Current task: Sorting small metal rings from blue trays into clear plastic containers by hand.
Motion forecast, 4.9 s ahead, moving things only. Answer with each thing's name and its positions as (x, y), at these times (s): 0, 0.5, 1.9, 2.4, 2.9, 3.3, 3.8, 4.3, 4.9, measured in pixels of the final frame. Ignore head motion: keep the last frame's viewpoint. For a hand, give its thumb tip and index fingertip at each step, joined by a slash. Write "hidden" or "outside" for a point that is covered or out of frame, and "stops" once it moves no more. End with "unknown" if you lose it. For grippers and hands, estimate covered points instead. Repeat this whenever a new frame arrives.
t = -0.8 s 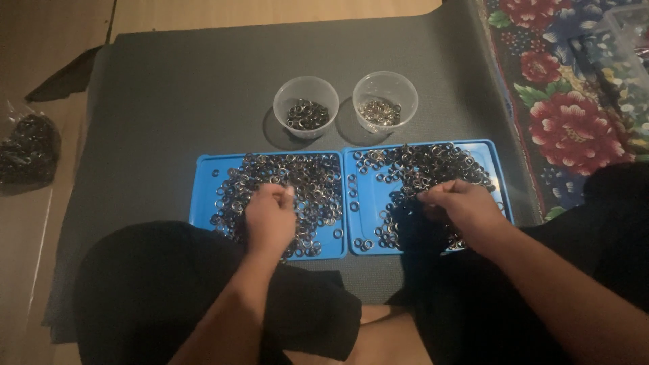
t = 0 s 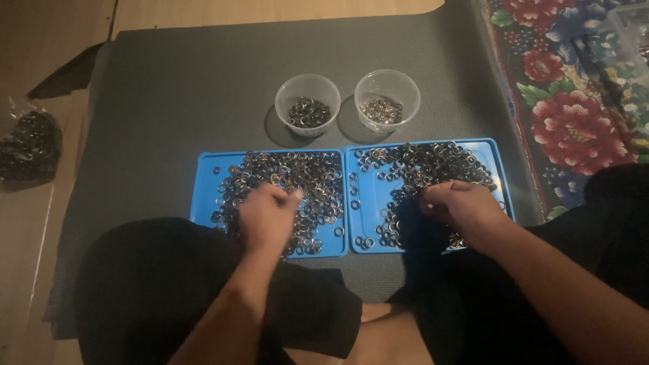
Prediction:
small bunch of dark metal rings: (284, 200) (280, 193) (285, 198) (302, 211) (300, 208) (282, 195) (280, 190) (290, 199) (287, 193)
small bunch of silver metal rings: (427, 198) (428, 198) hidden hidden hidden (443, 201) (449, 198) (456, 197) (448, 199)
left hand: (300, 195)/(285, 200) (294, 184)/(286, 196) (290, 197)/(286, 202) (319, 220)/(304, 205) (308, 211)/(302, 208) (292, 194)/(284, 197) (279, 192)/(291, 192) (303, 192)/(291, 201) (293, 189)/(289, 197)
right hand: (422, 195)/(424, 193) (421, 193)/(424, 190) (428, 206)/(440, 212) (436, 211)/(437, 207) (430, 216)/(435, 212) (426, 199)/(438, 201) (434, 213)/(440, 208) (448, 199)/(461, 191) (439, 198)/(444, 197)

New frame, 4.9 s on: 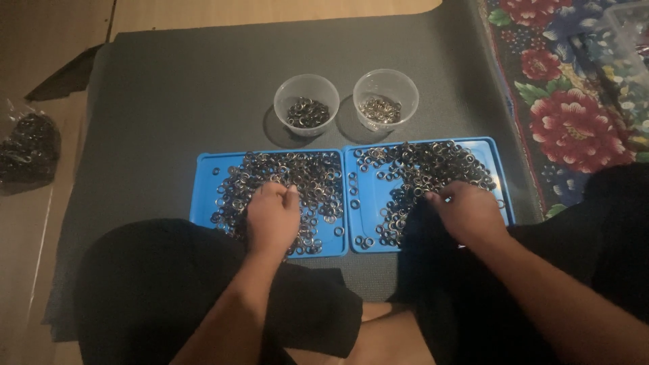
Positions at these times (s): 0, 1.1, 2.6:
small bunch of dark metal rings: (285, 194) (292, 207) (309, 109)
small bunch of silver metal rings: (446, 199) hidden (425, 204)
left hand: (292, 190)/(287, 197) (306, 211)/(291, 205) (303, 107)/(302, 110)
right hand: (437, 198)/(442, 197) (423, 204)/(429, 204) (421, 214)/(420, 206)

